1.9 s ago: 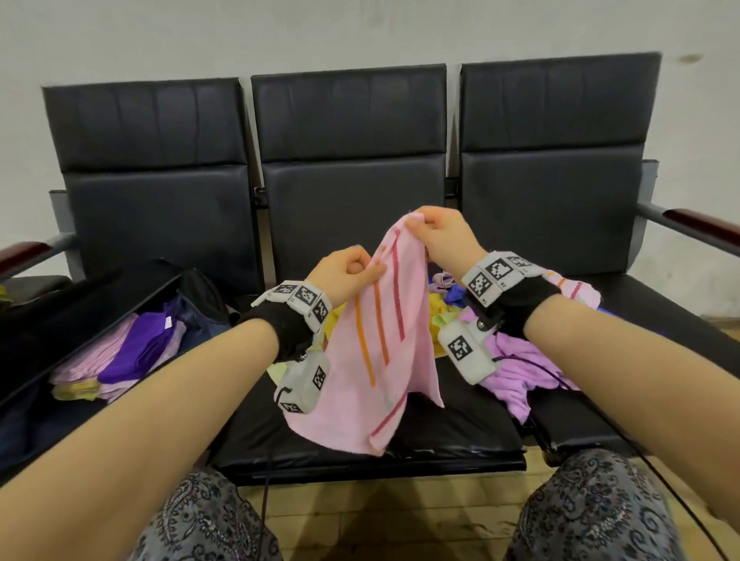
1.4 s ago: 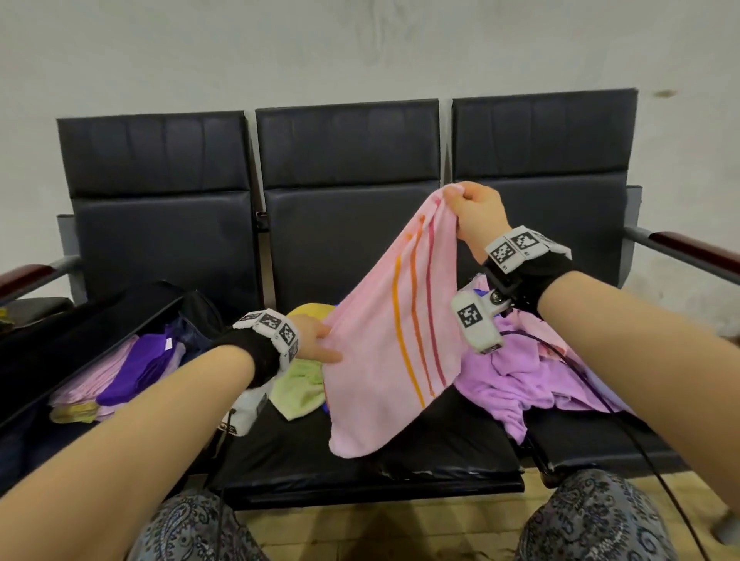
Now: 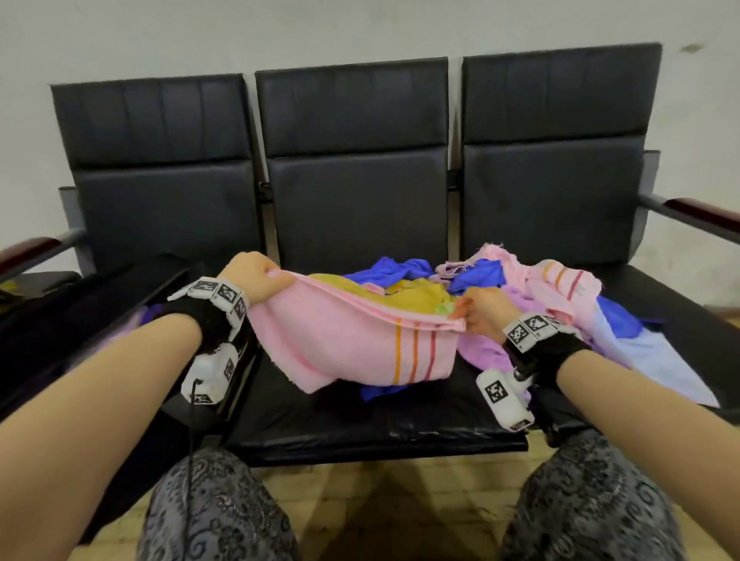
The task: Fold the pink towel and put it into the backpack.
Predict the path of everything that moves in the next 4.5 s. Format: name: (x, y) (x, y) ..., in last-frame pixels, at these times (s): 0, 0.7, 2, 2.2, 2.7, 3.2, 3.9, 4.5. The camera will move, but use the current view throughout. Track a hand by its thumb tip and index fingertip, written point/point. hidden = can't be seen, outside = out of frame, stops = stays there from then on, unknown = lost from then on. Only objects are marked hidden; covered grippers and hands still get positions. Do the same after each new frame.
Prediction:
pink towel with orange and red stripes: (353, 339) (372, 381) (356, 381) (356, 380) (352, 385) (353, 385) (353, 386) (382, 384)
left hand: (295, 274)/(273, 291) (390, 380)/(384, 355) (419, 385)/(419, 395) (412, 381)/(417, 382) (414, 384)/(416, 386) (413, 386)/(414, 386) (411, 386)/(413, 385) (400, 342)/(400, 339)
right hand: (463, 300)/(456, 308) (432, 381)/(445, 393) (429, 382)/(437, 394) (426, 382)/(427, 382) (429, 379)/(441, 393) (430, 370)/(439, 381) (434, 371)/(435, 348) (409, 336)/(416, 347)

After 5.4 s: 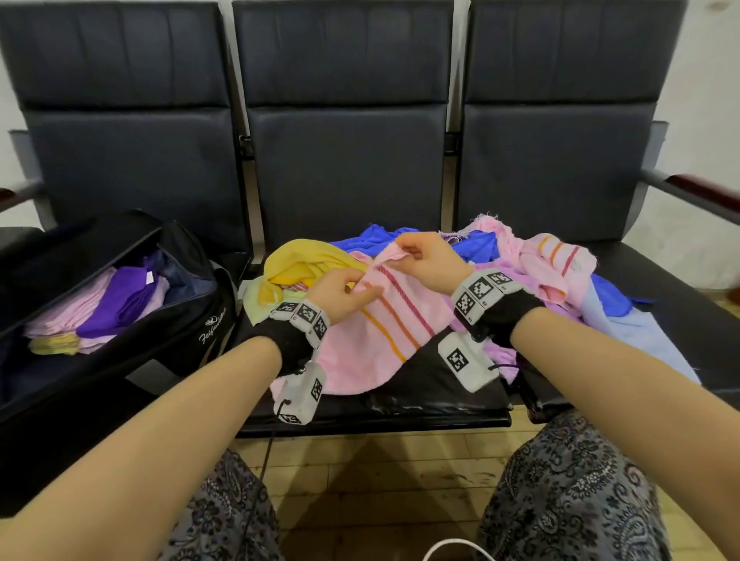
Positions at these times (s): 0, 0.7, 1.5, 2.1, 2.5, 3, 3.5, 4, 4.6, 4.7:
pink towel with orange and red stripes: (372, 327) (369, 254) (381, 230) (393, 220) (386, 221) (394, 260) (386, 270) (357, 309) (360, 329) (364, 326)
left hand: (380, 287)/(371, 298) (370, 210)/(357, 214) (386, 237)/(374, 225) (371, 282)/(362, 275) (343, 298)/(337, 293) (309, 273)/(297, 285) (294, 270)/(283, 261) (263, 256)/(257, 261) (286, 270)/(279, 278) (305, 271)/(297, 279)
right hand: (390, 261)/(398, 264) (377, 135)/(373, 139) (385, 110)/(376, 111) (427, 97)/(411, 100) (443, 103)/(428, 105) (483, 166)/(477, 168) (484, 193)/(481, 198) (456, 270)/(451, 270) (440, 288)/(439, 288) (427, 289)/(425, 289)

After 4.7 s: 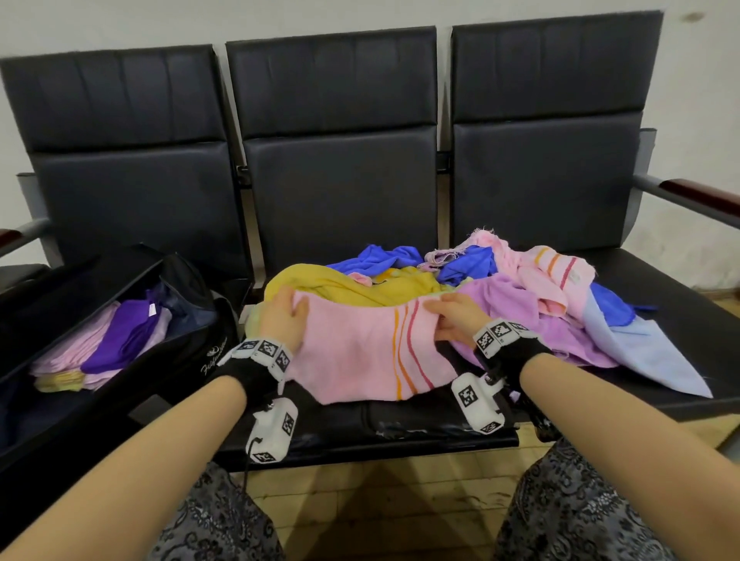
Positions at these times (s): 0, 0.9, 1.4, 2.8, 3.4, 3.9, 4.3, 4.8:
pink towel with orange and red stripes: (364, 349) (370, 369) (375, 332) (390, 312) (396, 342) (364, 377) (369, 384) (374, 377)
left hand: (302, 298)/(296, 306) (359, 319)/(371, 316) (357, 322)/(350, 314) (332, 348)/(346, 341) (370, 332)/(368, 325) (349, 402)/(337, 380) (355, 403)/(345, 383) (351, 369)/(335, 365)
right hand: (425, 309)/(424, 308) (362, 303)/(383, 323) (394, 264)/(383, 271) (430, 268)/(437, 281) (413, 277)/(410, 286) (389, 381)/(385, 357) (396, 377)/(399, 366) (400, 355)/(408, 353)

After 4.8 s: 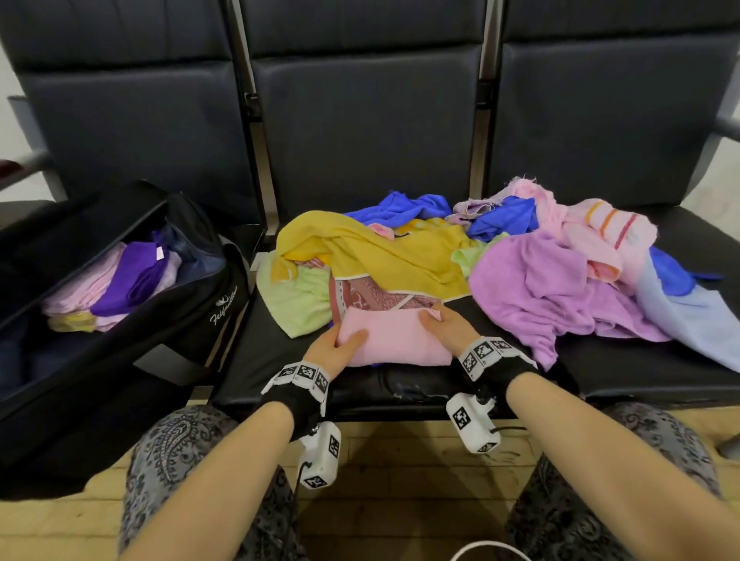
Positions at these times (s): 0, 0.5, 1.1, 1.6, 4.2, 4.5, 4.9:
pink towel with orange and red stripes: (393, 337) (378, 333) (377, 341) (378, 344) (64, 324) (43, 335) (50, 341)
black backpack: (116, 324) (116, 324) (116, 324) (116, 324) (143, 330) (148, 332) (150, 335)
left hand: (369, 327)/(352, 321) (360, 323)/(342, 317) (354, 322)/(335, 335) (354, 319)/(339, 333) outside outside outside
right hand: (422, 315)/(430, 313) (385, 323)/(383, 301) (382, 329)/(386, 318) (383, 331)/(388, 321) (56, 320)/(73, 313) (29, 345)/(53, 320) (51, 358)/(70, 346)

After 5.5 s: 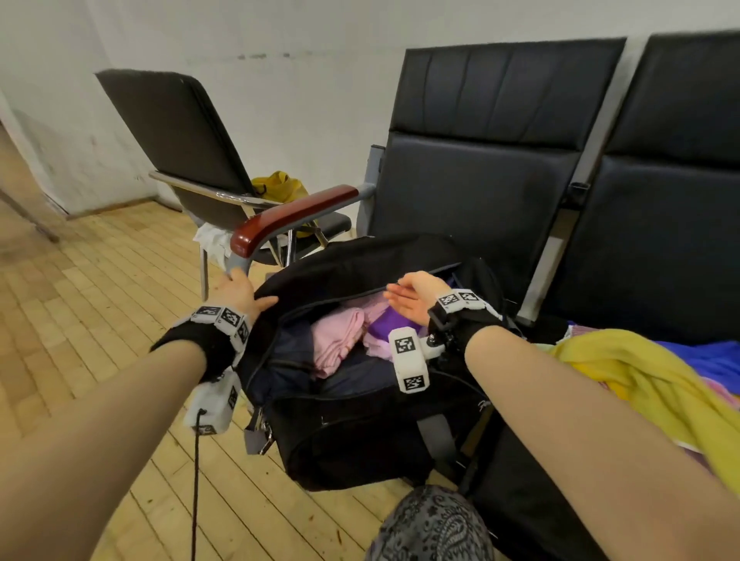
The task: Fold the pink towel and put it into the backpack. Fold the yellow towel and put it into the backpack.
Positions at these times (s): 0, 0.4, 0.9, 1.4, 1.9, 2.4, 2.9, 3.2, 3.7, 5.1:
yellow towel with white trim: (647, 382) (647, 382) (647, 382) (647, 382) (619, 391) (653, 394) (705, 356) (706, 342) (670, 420) (605, 485)
black backpack: (368, 364) (377, 356) (376, 348) stops
left hand: (275, 296)/(236, 277) (380, 251)/(362, 259) (712, 350)/(676, 343) outside (737, 508)/outside outside outside outside outside outside/(658, 520)
right hand: (401, 285)/(395, 286) (513, 279)/(511, 281) outside outside outside outside outside outside outside outside

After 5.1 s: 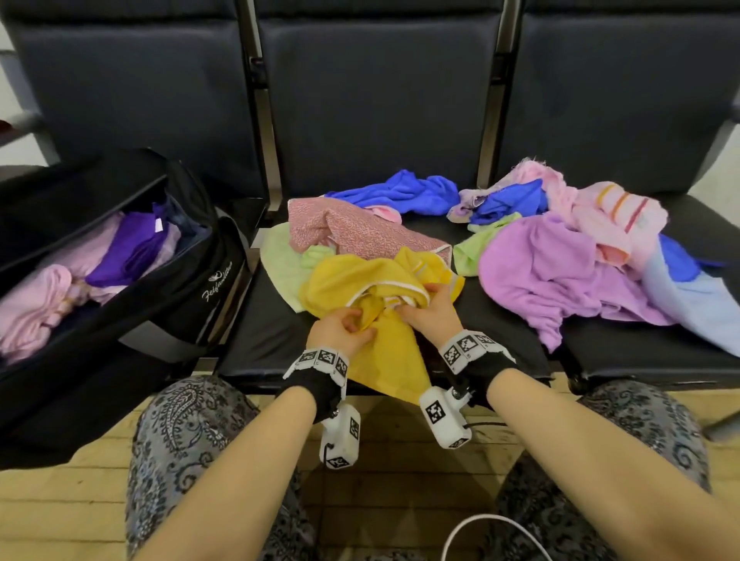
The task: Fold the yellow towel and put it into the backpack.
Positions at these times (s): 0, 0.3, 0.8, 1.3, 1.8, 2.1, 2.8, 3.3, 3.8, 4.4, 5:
yellow towel with white trim: (379, 310) (378, 301) (375, 315) (383, 312) (384, 309) (385, 307) (396, 320) (399, 324) (390, 324) (433, 259) (412, 214)
left hand: (373, 326)/(360, 310) (363, 311)/(354, 318) (318, 308)/(315, 316) (375, 320)/(377, 297) (430, 321)/(427, 298) (416, 317)/(426, 296) (414, 287)/(408, 287) (425, 300)/(421, 298) (424, 302)/(408, 303) (415, 188)/(395, 205) (343, 191)/(291, 204)
right hand: (397, 304)/(424, 286) (415, 258)/(425, 248) (390, 300)/(403, 310) (398, 325)/(415, 297) (432, 300)/(426, 306) (432, 299)/(430, 315) (423, 304)/(421, 308) (433, 303)/(423, 304) (424, 303)/(422, 315) (458, 109)/(470, 130) outside/(521, 5)

